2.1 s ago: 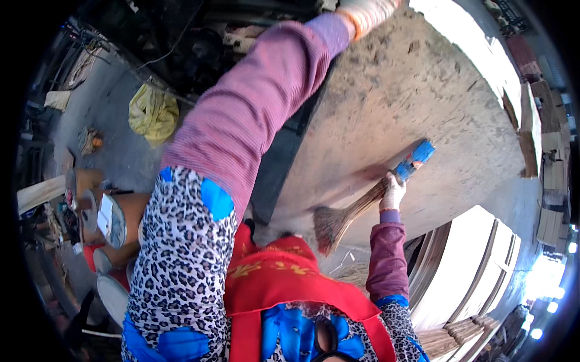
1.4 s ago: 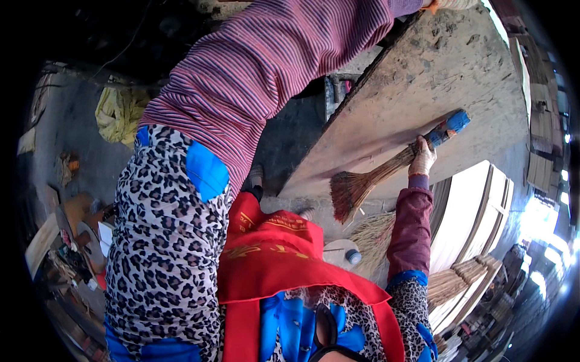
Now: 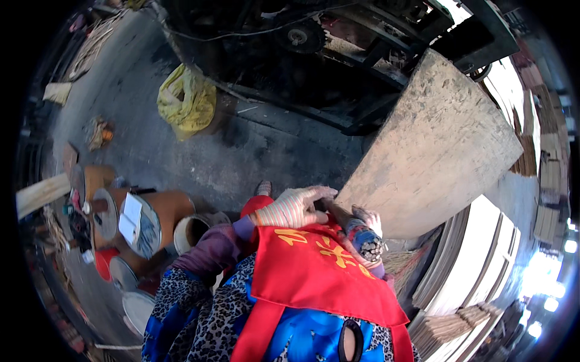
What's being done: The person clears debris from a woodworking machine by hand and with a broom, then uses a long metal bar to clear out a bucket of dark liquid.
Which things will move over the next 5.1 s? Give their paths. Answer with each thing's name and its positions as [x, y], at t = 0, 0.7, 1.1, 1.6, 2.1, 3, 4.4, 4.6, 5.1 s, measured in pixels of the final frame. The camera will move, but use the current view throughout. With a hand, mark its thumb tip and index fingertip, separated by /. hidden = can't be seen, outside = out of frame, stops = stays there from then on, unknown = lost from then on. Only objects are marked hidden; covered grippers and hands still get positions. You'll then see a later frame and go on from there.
straw hand broom with blue handle: [349, 224] [305, 177] [305, 171] [326, 166] [316, 162] [317, 149] [340, 128] [335, 123] [332, 116]
left hand: [323, 219]/[333, 194] [305, 202]/[320, 185] [304, 208]/[310, 191] [253, 214]/[249, 200] [253, 220]/[249, 209] [254, 214]/[248, 203] [258, 204]/[252, 193] [260, 200]/[256, 193] [273, 184]/[272, 187]
right hand: [338, 231]/[354, 210] [309, 190]/[305, 182] [312, 182]/[302, 185] [315, 176]/[322, 177] [303, 170]/[317, 170] [303, 151]/[318, 154] [333, 141]/[341, 135] [333, 137]/[335, 128] [328, 130]/[339, 125]

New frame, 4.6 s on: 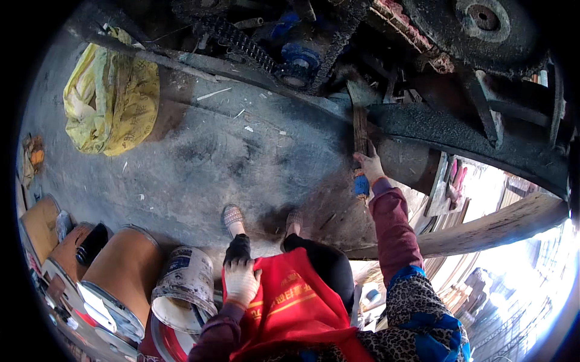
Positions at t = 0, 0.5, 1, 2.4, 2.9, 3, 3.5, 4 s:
straw hand broom with blue handle: [361, 134] [354, 119] [361, 122] [355, 121] [370, 114] [361, 109] [352, 104] [362, 125]
left hand: [261, 272]/[253, 262] [268, 227]/[266, 227] [258, 199]/[254, 196] [257, 189]/[252, 180] [261, 189]/[257, 182] [261, 188]/[257, 182] [256, 190]/[253, 183] [262, 189]/[258, 180]
right hand: [357, 156]/[360, 141] [349, 142]/[362, 133] [360, 152]/[371, 139] [358, 142]/[361, 130] [368, 129]/[371, 120] [357, 120]/[359, 114] [345, 110]/[343, 110] [361, 145]/[364, 136]

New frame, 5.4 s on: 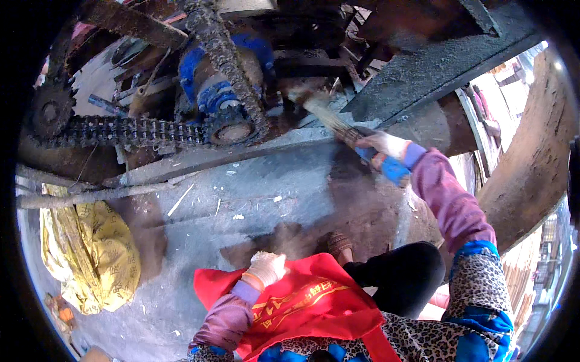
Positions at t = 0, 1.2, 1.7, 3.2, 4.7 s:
straw hand broom with blue handle: [344, 131] [351, 224] [343, 219] [344, 156] [316, 157]
left hand: [288, 271]/[279, 264] [308, 121]/[303, 118] [298, 123]/[296, 119] [297, 115]/[293, 107] [298, 121]/[295, 110]
right hand: [360, 143]/[356, 145] [366, 270]/[372, 261] [359, 265]/[368, 253] [353, 184]/[363, 171] [327, 181]/[329, 155]

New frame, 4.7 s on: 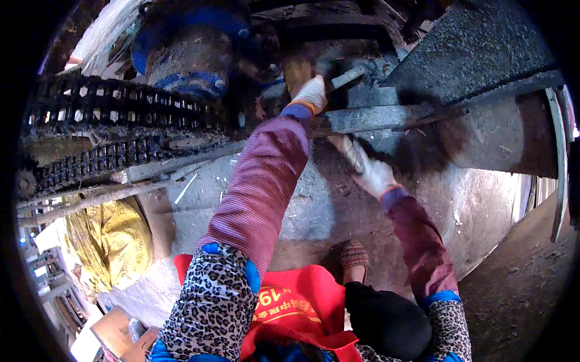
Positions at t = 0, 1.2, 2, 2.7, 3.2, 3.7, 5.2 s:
straw hand broom with blue handle: [343, 145] [354, 228] [326, 163] [361, 169] [310, 157] [287, 209] [219, 155]
long bent gray hose: [145, 188] [148, 191] [133, 202] [182, 186] [190, 223] [190, 232] [188, 232]
left hand: [321, 98]/[318, 83] [312, 97]/[312, 84] [320, 101]/[315, 88] [206, 184]/[199, 165] [212, 204]/[215, 204] [213, 206]/[216, 207] [228, 201]/[228, 199]
right hand: [354, 177]/[359, 143] [373, 292]/[387, 269] [330, 195]/[343, 161] [387, 226]/[398, 205] [303, 193]/[325, 168] [308, 261]/[317, 233] [252, 197]/[253, 187]

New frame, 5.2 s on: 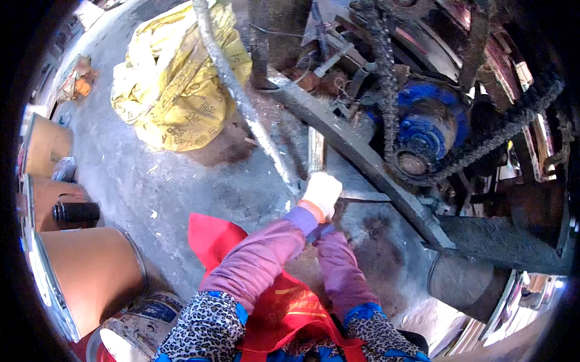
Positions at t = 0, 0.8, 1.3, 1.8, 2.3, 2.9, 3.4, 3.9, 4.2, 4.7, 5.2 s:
straw hand broom with blue handle: [315, 156] [289, 172] [282, 171] [293, 234] [260, 206] [313, 219] [298, 216] [284, 230] [317, 229] [311, 279] [363, 295]
long bent gray hose: [295, 187] [269, 192] [266, 188] [268, 186] [265, 185] [270, 184] [269, 176] [277, 136] [289, 145] stops
left hand: [329, 196]/[327, 195] [311, 190]/[309, 191] [309, 189]/[307, 191] [310, 185]/[309, 188] [309, 185]/[307, 188] [310, 186]/[309, 187] [300, 184]/[300, 183] [301, 147]/[300, 147] [291, 172]/[293, 156] outside outside
right hand: [310, 203]/[310, 197] [313, 247]/[325, 218] [307, 250]/[318, 224] [303, 268]/[314, 238] [292, 270]/[298, 244] [316, 261]/[330, 236] [317, 245]/[319, 222] [328, 272]/[324, 248] [338, 280]/[345, 262] [324, 331]/[339, 304] [338, 316]/[345, 307]

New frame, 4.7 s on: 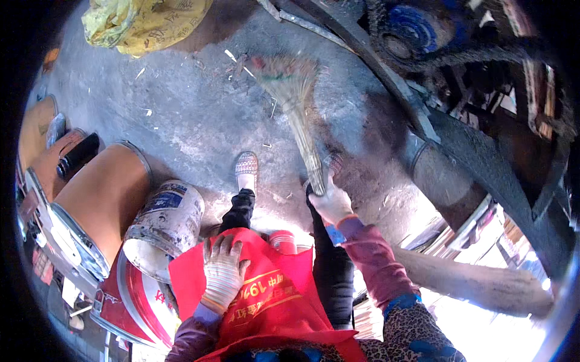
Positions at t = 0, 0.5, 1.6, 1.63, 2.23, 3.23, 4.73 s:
straw hand broom with blue handle: [306, 145] [352, 168] [351, 200] [354, 200] [350, 190] [402, 198] [307, 179]
left hand: [247, 261]/[240, 245] [261, 266]/[253, 257] [244, 270]/[239, 265] [244, 270]/[240, 266] [247, 272]/[242, 269] [234, 274]/[229, 272] [239, 268]/[233, 263]
right hand: [313, 197]/[329, 173] [326, 184]/[334, 177] [329, 232]/[339, 223] [334, 230]/[346, 221] [334, 224]/[350, 210] [391, 219]/[393, 218] [283, 203]/[283, 205]

